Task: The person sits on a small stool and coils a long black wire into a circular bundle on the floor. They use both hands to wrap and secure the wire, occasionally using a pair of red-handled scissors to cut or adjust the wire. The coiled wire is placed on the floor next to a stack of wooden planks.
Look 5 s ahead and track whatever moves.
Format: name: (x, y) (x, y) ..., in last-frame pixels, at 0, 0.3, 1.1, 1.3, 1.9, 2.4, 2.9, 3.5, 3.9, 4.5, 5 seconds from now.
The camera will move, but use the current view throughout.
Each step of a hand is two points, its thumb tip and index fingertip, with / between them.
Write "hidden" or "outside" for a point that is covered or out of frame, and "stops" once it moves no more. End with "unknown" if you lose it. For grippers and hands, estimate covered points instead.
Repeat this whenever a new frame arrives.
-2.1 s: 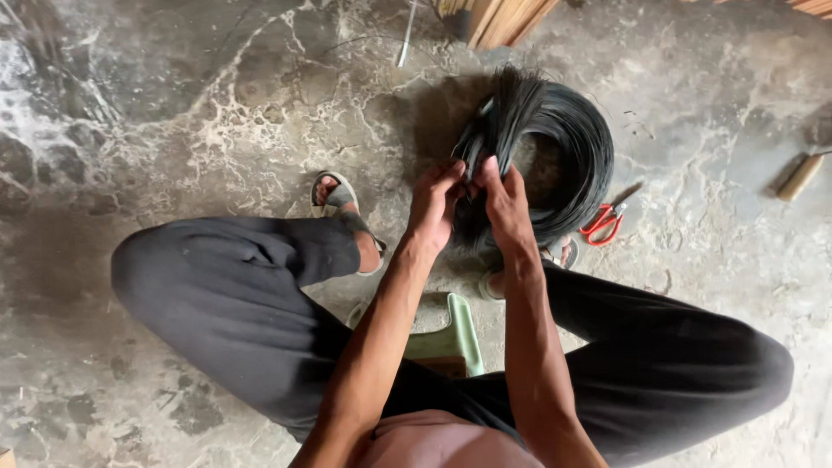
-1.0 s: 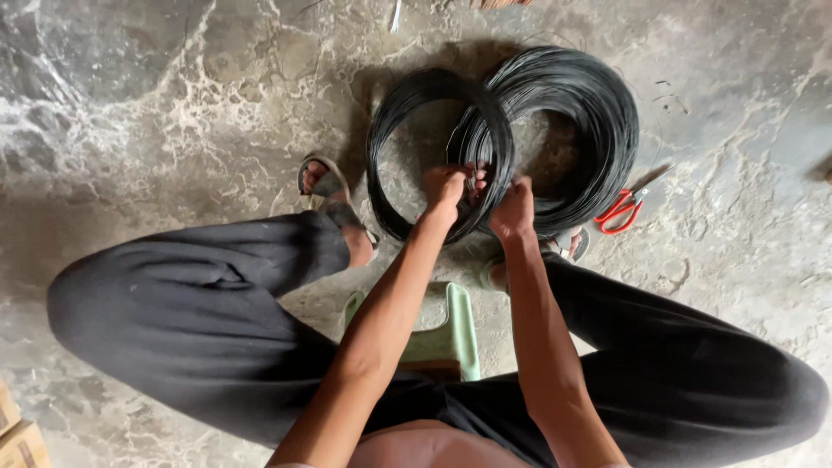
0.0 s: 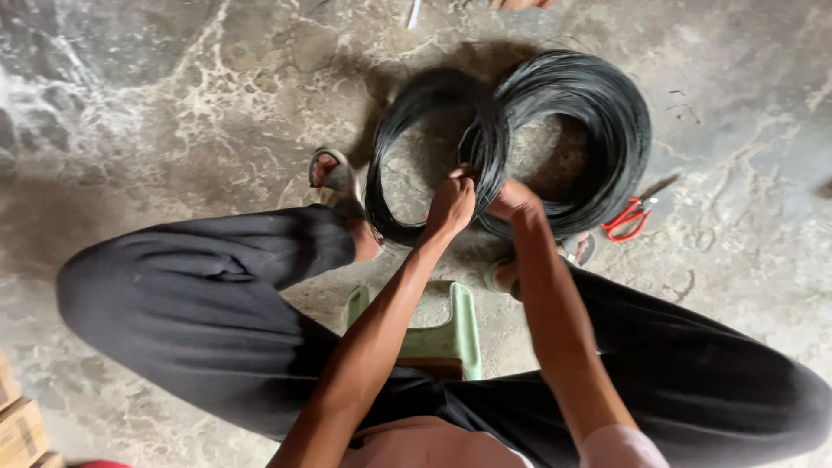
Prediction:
smaller coil of black wire: (437, 156) (438, 152) (417, 150) (414, 153) (406, 153) (400, 154) (404, 153) (437, 164) (448, 159) (438, 153) (442, 156)
left hand: (465, 194)/(461, 194) (493, 169)/(481, 176) (464, 198)/(445, 172) (463, 199)/(439, 174) (447, 190)/(435, 178) (434, 190)/(420, 175) (441, 181)/(425, 155) (502, 204)/(494, 170) (509, 197)/(522, 179) (505, 180)/(513, 165) (508, 193)/(488, 179)
right hand: (481, 181)/(464, 163) (496, 176)/(496, 175) (473, 158)/(474, 156) (474, 148)/(471, 144) (496, 141)/(495, 151) (539, 177)/(542, 190) (637, 206)/(630, 219) (686, 291)/(682, 279) (755, 287)/(761, 287) (568, 202)/(589, 165) (588, 157)/(573, 163)

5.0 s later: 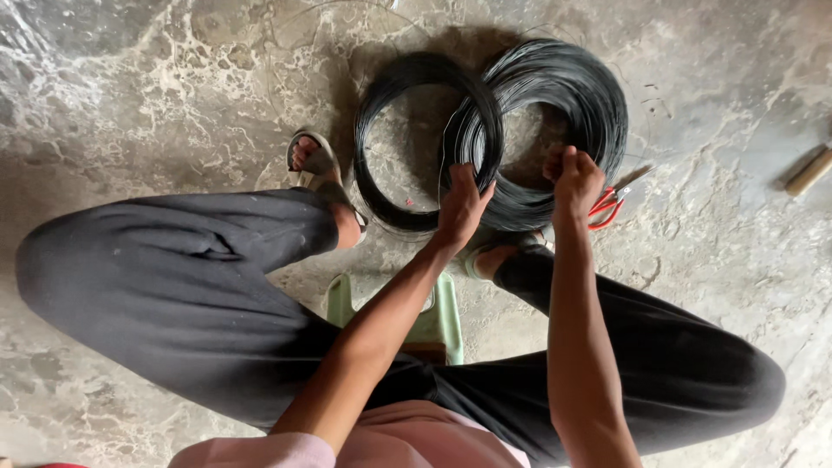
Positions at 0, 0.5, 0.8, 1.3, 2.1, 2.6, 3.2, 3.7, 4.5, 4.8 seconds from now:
smaller coil of black wire: (428, 142) (426, 140) (423, 140) (421, 141) (418, 141) (417, 143) (411, 142) (402, 139) stops
left hand: (493, 181)/(474, 167) (499, 181)/(488, 158) (485, 178)/(480, 178) (482, 188)/(478, 187) (493, 174)/(483, 172) (482, 177)/(477, 170) (468, 152)/(478, 174) (450, 143)/(453, 166) (455, 161)/(447, 128) (461, 165)/(453, 134)
right hand: (571, 146)/(557, 152) (548, 159)/(542, 161) (476, 170)/(495, 160) (479, 157)/(492, 153) (504, 158)/(500, 166) (440, 152)/(446, 155) (508, 145)/(499, 141) (481, 165)/(473, 169) (479, 140)/(475, 150) (508, 151)/(517, 152)

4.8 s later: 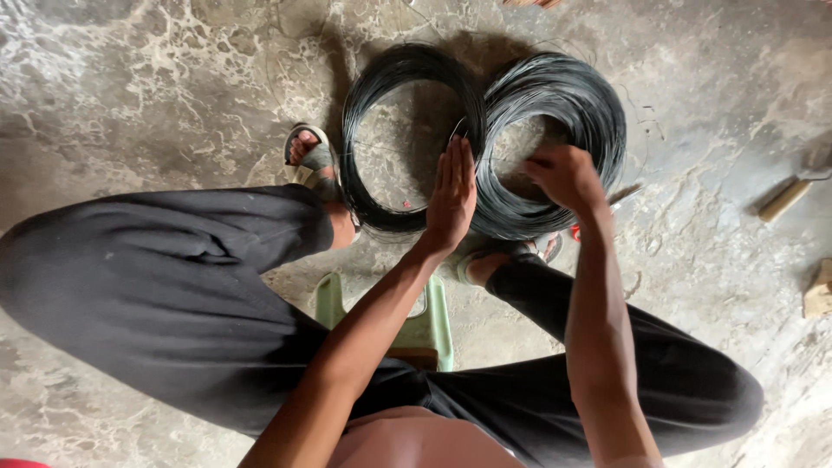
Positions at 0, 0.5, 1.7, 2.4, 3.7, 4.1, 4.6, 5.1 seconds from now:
smaller coil of black wire: (413, 138) (418, 145) (410, 142) (429, 144) (508, 141) (490, 131) (474, 127) (477, 128)
left hand: (471, 174)/(466, 143) (475, 198)/(477, 163) (465, 184)/(466, 157) (479, 184)/(478, 158) (535, 182)/(550, 153) (521, 181)/(540, 157) (509, 181)/(530, 155) (510, 196)/(532, 158)
right hand: (519, 164)/(527, 165) (491, 171)/(498, 183) (483, 182)/(482, 169) (491, 178)/(497, 172) (551, 181)/(557, 189) (550, 201)/(544, 202) (523, 211)/(515, 213) (599, 174)/(589, 179)

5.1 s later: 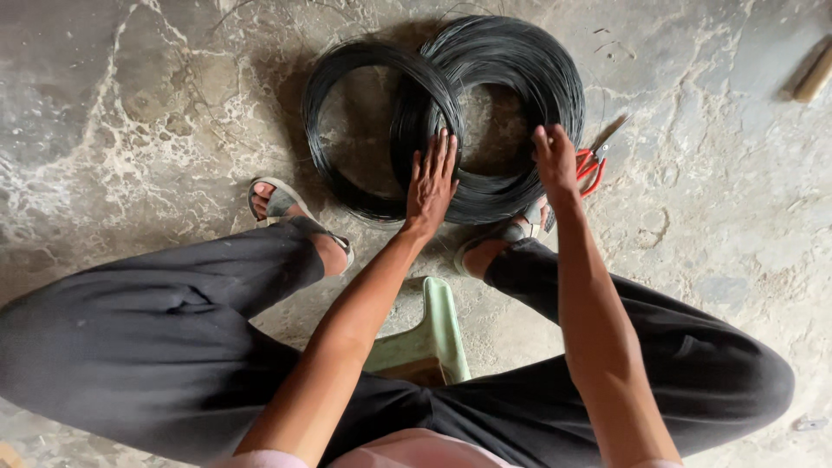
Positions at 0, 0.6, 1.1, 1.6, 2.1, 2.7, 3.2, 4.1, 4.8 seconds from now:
left hand: (455, 181)/(455, 137) (452, 184)/(451, 137) (525, 161)/(523, 147) (511, 151)/(489, 118) (420, 144)/(415, 154) (413, 157)/(415, 174) (418, 156)/(423, 147) (431, 148)/(432, 133) (435, 143)/(434, 149)
right hand: (537, 127)/(534, 135) (534, 153)/(546, 152) (522, 153)/(532, 143) (515, 184)/(524, 142) (441, 148)/(455, 144) (419, 151)/(425, 157) (426, 156)/(434, 165) (457, 144)/(452, 151) (450, 129)/(451, 139)

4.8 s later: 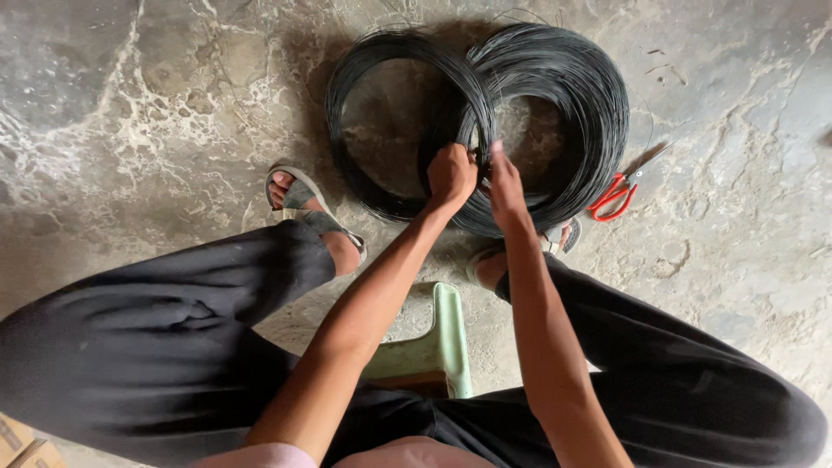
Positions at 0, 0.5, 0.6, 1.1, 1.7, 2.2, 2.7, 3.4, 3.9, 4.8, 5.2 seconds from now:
left hand: (471, 153)/(468, 158) (455, 137)/(463, 141) (456, 141)/(461, 140) (457, 163)/(459, 162) (439, 194)/(448, 200) (453, 146)/(458, 147) (454, 152)/(462, 150) (456, 148)/(457, 141) (448, 141)/(445, 137) (432, 152)/(414, 151) (435, 158)/(401, 144)
right hand: (492, 143)/(487, 149) (489, 152)/(483, 166) (491, 150)/(485, 163) (464, 152)/(463, 164) (466, 161)/(461, 166) (456, 175)/(457, 181) (439, 171)/(450, 145) (456, 162)/(452, 172) (451, 160)/(446, 177) (456, 148)/(451, 142) (461, 145)/(460, 133)

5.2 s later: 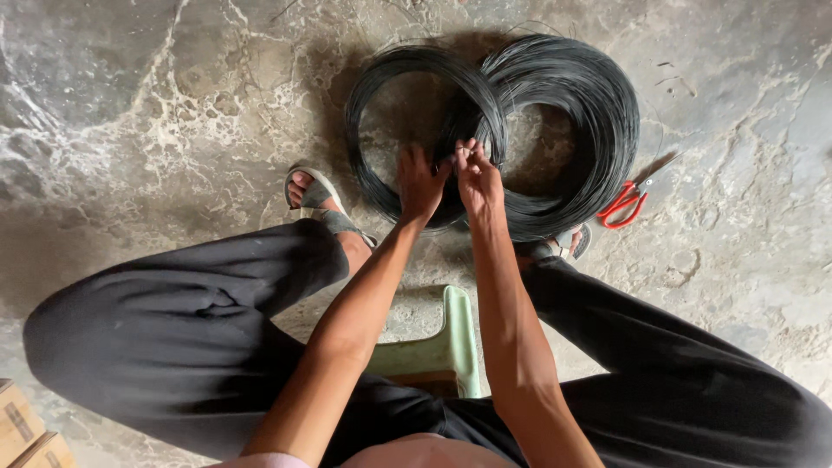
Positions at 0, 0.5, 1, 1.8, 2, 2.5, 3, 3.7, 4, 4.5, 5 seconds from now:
left hand: (454, 161)/(421, 148) (455, 170)/(442, 171) (454, 162)/(457, 161) (481, 173)/(480, 173) (495, 172)/(488, 168) (502, 174)/(492, 170) (483, 161)/(496, 163) (489, 157)/(494, 160) (485, 155)/(485, 158) (488, 158)/(488, 155) (483, 166)/(473, 165)
right hand: (477, 151)/(476, 140) (476, 160)/(475, 159) (488, 175)/(485, 166) (511, 184)/(508, 182) (510, 183)/(514, 185) (523, 176)/(522, 175) (509, 155)/(516, 139) (525, 169)/(515, 171) (511, 169)/(507, 165) (502, 169)/(506, 167) (497, 168)/(507, 168)

